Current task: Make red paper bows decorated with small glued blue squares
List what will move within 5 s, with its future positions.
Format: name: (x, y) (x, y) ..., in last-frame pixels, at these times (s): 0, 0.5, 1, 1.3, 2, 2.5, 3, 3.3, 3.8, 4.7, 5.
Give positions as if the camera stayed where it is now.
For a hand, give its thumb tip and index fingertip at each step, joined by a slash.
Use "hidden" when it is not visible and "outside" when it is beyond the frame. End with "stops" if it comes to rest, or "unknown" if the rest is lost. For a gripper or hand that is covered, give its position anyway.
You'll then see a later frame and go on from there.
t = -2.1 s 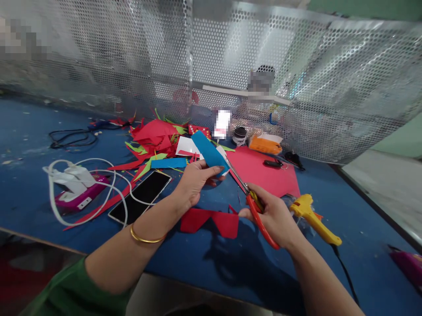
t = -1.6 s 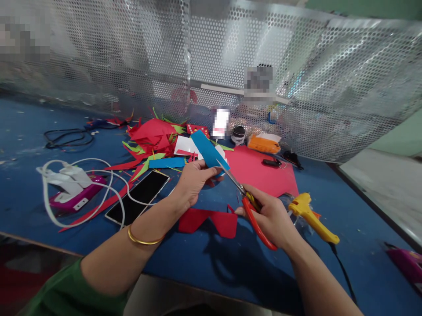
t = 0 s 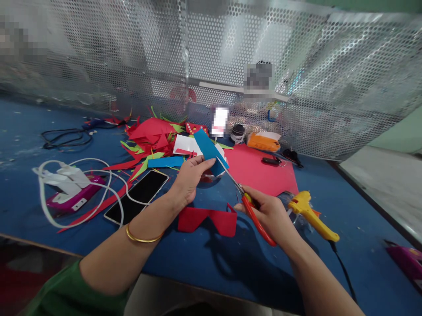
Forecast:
wide blue paper piece: (210, 151) (211, 153) (214, 156) (215, 156) (213, 158) (218, 163) (218, 163) (218, 163) (216, 164) (220, 170) (222, 172)
left hand: (219, 160)/(218, 162) (217, 160)/(216, 164) (221, 165)/(219, 169) (221, 165)/(218, 170) (215, 156)/(213, 160) (218, 159)/(216, 166) (219, 161)/(218, 166) (219, 161)/(217, 166) (215, 156)/(211, 163) (219, 161)/(215, 169) (219, 163)/(216, 171)

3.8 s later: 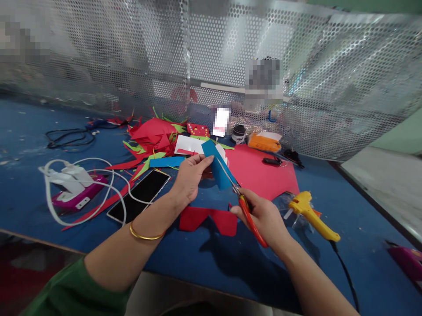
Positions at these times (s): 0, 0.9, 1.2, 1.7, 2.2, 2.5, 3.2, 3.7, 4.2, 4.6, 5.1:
scissors with red and yellow handles: (239, 192) (240, 192) (240, 193) (240, 194) (238, 193) (239, 194) (239, 195) (239, 197) (252, 199) (244, 197) (242, 197)
wide blue paper piece: (217, 164) (221, 169) (223, 171) (224, 172) (221, 173) (221, 173) (221, 174) (219, 174) (209, 165) (219, 176) (219, 177)
left hand: (216, 156)/(212, 163) (220, 161)/(216, 169) (220, 163)/(217, 171) (221, 163)/(218, 169) (216, 156)/(212, 162) (214, 155)/(211, 163) (214, 158)/(211, 164) (211, 157)/(207, 163) (201, 150)/(200, 156) (213, 157)/(211, 164) (213, 160)/(211, 166)
right hand: (231, 204)/(233, 195) (232, 202)/(234, 195) (231, 201)/(235, 202) (232, 203)/(235, 204) (230, 207)/(235, 201) (230, 206)/(234, 200) (231, 207)/(240, 210) (231, 210)/(233, 205) (247, 201)/(238, 201) (237, 205)/(233, 205) (234, 207)/(236, 208)

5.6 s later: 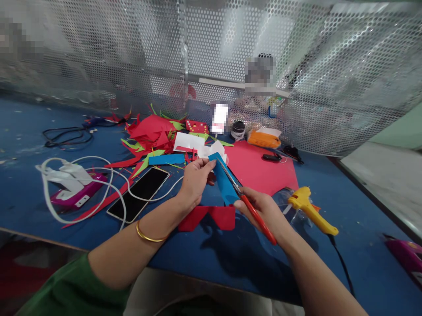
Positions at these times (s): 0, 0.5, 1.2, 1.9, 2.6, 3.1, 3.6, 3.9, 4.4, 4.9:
scissors with red and yellow handles: (241, 192) (239, 192) (239, 193) (238, 190) (238, 193) (244, 189) (247, 181) (249, 181) (246, 182) (258, 180)
wide blue paper piece: (224, 179) (224, 179) (223, 178) (225, 178) (225, 183) (222, 183) (179, 161) (181, 166) stops
narrow blue paper strip: hidden hidden hidden hidden (231, 175) (230, 186) (228, 180) (227, 180) (228, 173) (239, 186)
left hand: (217, 160)/(215, 168) (217, 161)/(215, 168) (215, 156)/(214, 162) (214, 156)/(213, 161) (217, 161)/(216, 165) (216, 158)/(215, 163) (176, 140)/(176, 137) (226, 176)/(219, 185) (231, 178)/(229, 184) (233, 183)/(230, 184)
right hand: (230, 203)/(237, 204) (229, 202)/(234, 204) (228, 201)/(233, 202) (227, 201)/(232, 194) (226, 203)/(233, 201) (232, 197)/(234, 193) (238, 189)/(242, 182) (240, 187)/(243, 180) (236, 189)/(239, 181) (247, 183)/(244, 178)

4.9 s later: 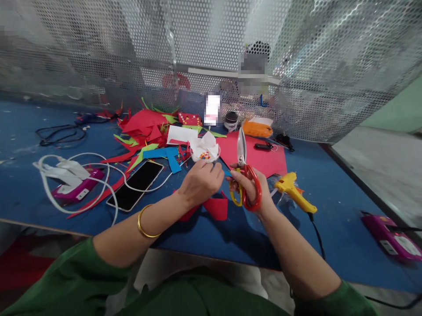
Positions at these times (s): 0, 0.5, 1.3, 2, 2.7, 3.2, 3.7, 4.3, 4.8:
scissors with red and yellow handles: (243, 168) (251, 165) (260, 163) (257, 162) (250, 163) (242, 170) (242, 170) (240, 170) (247, 169)
narrow blue paper strip: (226, 174) (218, 161) (223, 162) (220, 175) (212, 161) (210, 162) stops
left hand: (220, 171)/(218, 173) (204, 150)/(205, 150) (207, 157)/(208, 161) (218, 163)/(218, 177) (218, 167)/(213, 170) (219, 167)/(214, 171) (220, 170)/(216, 174) (219, 172)/(217, 176) (215, 167)/(214, 172)
right hand: (231, 170)/(231, 166) (233, 171)/(238, 162) (244, 162)/(248, 158) (241, 166)/(244, 159) (232, 170)/(238, 162) (226, 178)/(230, 166) (226, 177)/(230, 168) (224, 177)/(228, 169) (233, 172)/(235, 166)

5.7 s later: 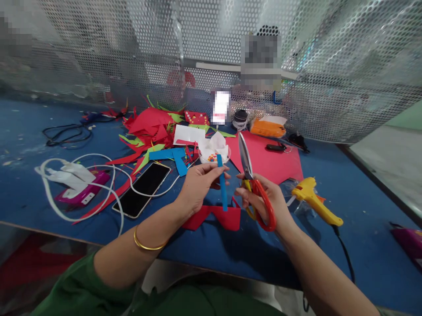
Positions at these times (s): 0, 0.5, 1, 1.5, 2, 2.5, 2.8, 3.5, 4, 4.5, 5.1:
scissors with red and yellow handles: (251, 180) (264, 172) (263, 173) (250, 182) (255, 179) (247, 183) (243, 182) stops
narrow blue paper strip: (222, 183) (225, 204) (234, 211) (224, 178) (227, 173) (200, 150) (196, 148) (199, 147) stops
left hand: (227, 167)/(230, 170) (247, 195)/(244, 201) (243, 193)/(239, 196) (223, 161)/(218, 166) (239, 186)/(236, 187) (222, 163)/(214, 164) (221, 162)/(214, 161) stops
right hand: (235, 190)/(238, 179) (245, 181)/(248, 171) (244, 182)/(247, 172) (235, 195)/(236, 181) (238, 190)/(242, 176) (235, 198)/(239, 179) (235, 198)/(240, 177) (236, 195)/(239, 176) (235, 198)/(238, 180) (235, 198)/(238, 180) (236, 197)/(238, 183)

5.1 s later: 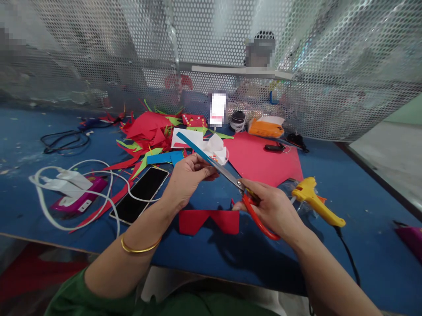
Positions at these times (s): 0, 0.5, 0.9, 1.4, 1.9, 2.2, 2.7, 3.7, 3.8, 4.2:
narrow blue paper strip: (197, 150) (199, 152) (200, 151) (199, 152) (203, 154) (203, 153) (205, 155) (208, 157) stops
left hand: (219, 167)/(212, 164) (219, 167)/(213, 165) (212, 160)/(208, 163) stops

